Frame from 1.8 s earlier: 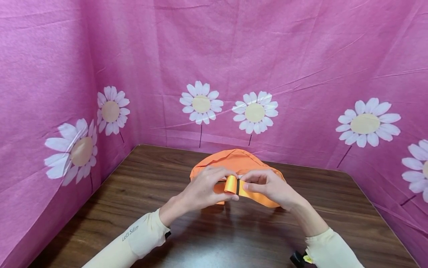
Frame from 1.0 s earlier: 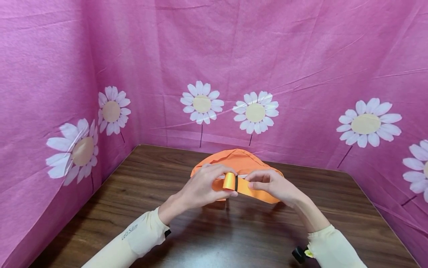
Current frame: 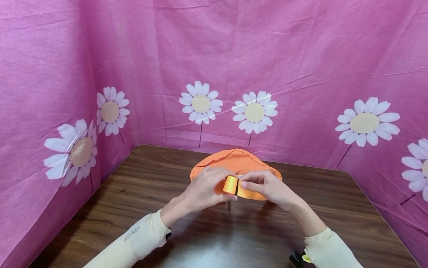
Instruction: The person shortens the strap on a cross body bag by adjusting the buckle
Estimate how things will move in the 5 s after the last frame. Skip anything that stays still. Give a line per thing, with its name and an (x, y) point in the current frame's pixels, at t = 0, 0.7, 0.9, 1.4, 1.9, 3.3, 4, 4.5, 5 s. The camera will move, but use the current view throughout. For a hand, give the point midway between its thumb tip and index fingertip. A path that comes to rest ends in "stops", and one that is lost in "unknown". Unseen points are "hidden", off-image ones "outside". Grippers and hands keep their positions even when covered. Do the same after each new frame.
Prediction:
orange cross-body bag with strap: (235, 171) (235, 171) (236, 171) (234, 171) (233, 170) (240, 170) (245, 174) (237, 168) (232, 173)
left hand: (242, 191) (239, 192) (236, 193) (236, 189) (235, 185) (233, 186) (207, 185) (194, 174) (227, 167)
right hand: (244, 186) (244, 187) (246, 186) (251, 181) (256, 178) (293, 158) (347, 141) (320, 151) (288, 162)

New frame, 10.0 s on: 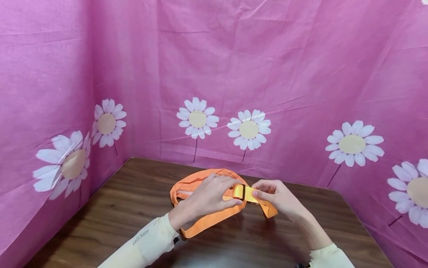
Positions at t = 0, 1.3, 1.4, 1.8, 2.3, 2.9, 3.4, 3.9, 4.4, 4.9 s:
orange cross-body bag with strap: (226, 194) (227, 200) (227, 200) (227, 200) (229, 200) (230, 200) (216, 189) (226, 193) (226, 193) (226, 197)
left hand: (248, 197) (250, 203) (250, 202) (251, 202) (251, 203) (249, 197) (252, 204) (246, 195) (239, 194) (250, 198)
right hand: (257, 196) (257, 199) (257, 199) (260, 198) (257, 200) (257, 202) (261, 198) (270, 192) (273, 188) (255, 197)

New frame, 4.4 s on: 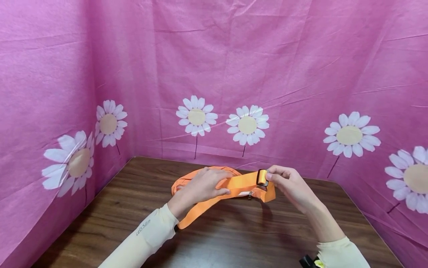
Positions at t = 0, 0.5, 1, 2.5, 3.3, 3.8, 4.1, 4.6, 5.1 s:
orange cross-body bag with strap: (226, 186) (226, 190) (225, 191) (225, 190) (224, 189) (225, 192) (225, 191) (224, 197) (223, 201)
left hand: (238, 187) (249, 190) (248, 192) (248, 190) (247, 188) (247, 194) (247, 191) (244, 187) (243, 188)
right hand: (270, 180) (253, 189) (256, 189) (260, 190) (259, 189) (254, 192) (256, 189) (259, 187) (262, 185)

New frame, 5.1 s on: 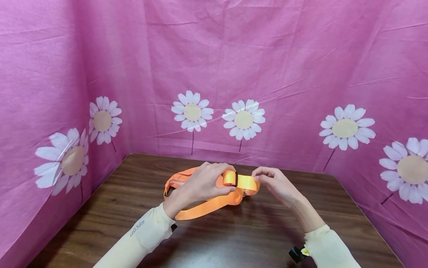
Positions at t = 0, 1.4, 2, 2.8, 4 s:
right hand: (257, 180) (254, 181) (253, 183) (249, 182) (258, 182)

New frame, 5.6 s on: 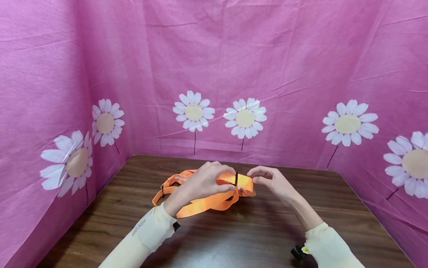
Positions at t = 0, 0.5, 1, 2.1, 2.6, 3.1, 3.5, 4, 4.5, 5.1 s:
orange cross-body bag with strap: (214, 197) (214, 197) (212, 200) (209, 200) (198, 184) (216, 195) (226, 183) (232, 176) (237, 177) (241, 174)
left hand: (239, 185) (240, 183) (243, 188) (243, 188) (245, 190) (244, 173) (230, 163) (247, 180) (232, 179) (219, 185)
right hand: (254, 179) (253, 182) (248, 182) (248, 182) (247, 185) (255, 180) (267, 167) (266, 165) (279, 156) (291, 151)

